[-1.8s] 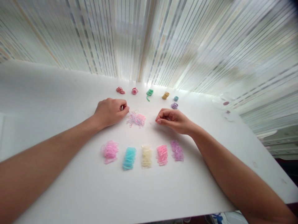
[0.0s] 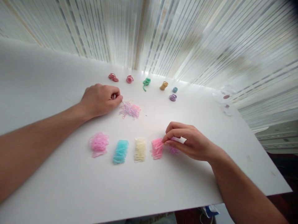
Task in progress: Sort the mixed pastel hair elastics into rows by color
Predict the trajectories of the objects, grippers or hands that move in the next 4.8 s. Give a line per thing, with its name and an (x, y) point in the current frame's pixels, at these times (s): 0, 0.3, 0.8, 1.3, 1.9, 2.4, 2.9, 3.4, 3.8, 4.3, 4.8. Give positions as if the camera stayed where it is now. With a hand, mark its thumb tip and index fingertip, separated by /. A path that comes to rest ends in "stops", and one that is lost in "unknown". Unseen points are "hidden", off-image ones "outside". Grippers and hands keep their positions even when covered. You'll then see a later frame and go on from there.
right hand: (166, 142)/(164, 145) (167, 141)/(164, 145) (167, 138)/(165, 140) (174, 121)/(177, 128) (179, 109)/(177, 117) (179, 108)/(177, 116) (178, 108)/(176, 115) (179, 108)/(177, 115) (167, 102)/(168, 108) (135, 99)/(134, 98) (133, 102)/(133, 103)

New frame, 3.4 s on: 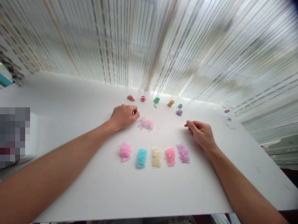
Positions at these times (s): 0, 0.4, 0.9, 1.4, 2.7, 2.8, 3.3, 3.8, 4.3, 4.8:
pale yellow hair elastic: hidden hidden (146, 115) (145, 116) (147, 114) (147, 114) (148, 114) (148, 114) (160, 107) (161, 143)
right hand: (186, 121)/(185, 127) (176, 116)/(177, 121) (150, 114)/(148, 113) (148, 116)/(147, 117) (152, 110)/(152, 113) (152, 111)/(152, 113) (154, 114)/(152, 113) (152, 113)/(151, 114) (162, 106)/(163, 107) (166, 143)/(165, 146)

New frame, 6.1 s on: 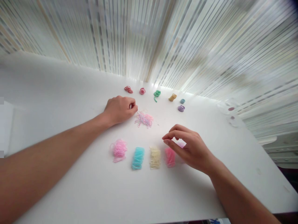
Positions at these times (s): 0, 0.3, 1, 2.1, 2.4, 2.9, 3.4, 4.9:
pale yellow hair elastic: hidden hidden hidden (144, 111) (146, 110) (146, 111) (147, 111) (170, 130)
right hand: (167, 140)/(164, 143) (174, 126)/(172, 129) (158, 105)/(158, 106) (148, 111)/(147, 111) (150, 111)/(149, 111) (151, 112)/(150, 111) (151, 110)/(150, 112) (174, 131)/(175, 135)

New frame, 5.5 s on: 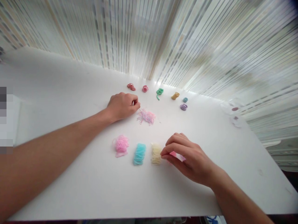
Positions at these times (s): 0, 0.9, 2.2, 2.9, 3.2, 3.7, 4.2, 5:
right hand: (165, 154)/(164, 158) (163, 160)/(161, 163) (169, 154)/(169, 157) (174, 141)/(177, 146) (175, 139)/(179, 146) (176, 137)/(179, 145) (177, 136)/(179, 143) (177, 135)/(179, 144)

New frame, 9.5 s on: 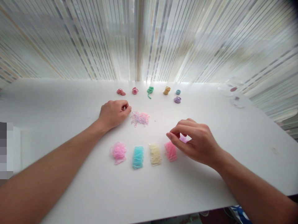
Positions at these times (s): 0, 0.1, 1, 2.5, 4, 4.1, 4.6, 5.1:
translucent pastel hair elastic: hidden hidden hidden (140, 111) (159, 122) (159, 122) stops
right hand: (170, 134)/(174, 142) (170, 134)/(174, 141) (182, 117)/(187, 125) (143, 108)/(142, 110) (165, 121)/(161, 121) (166, 121)/(162, 121) (163, 123)/(162, 124) (165, 123)/(164, 125)

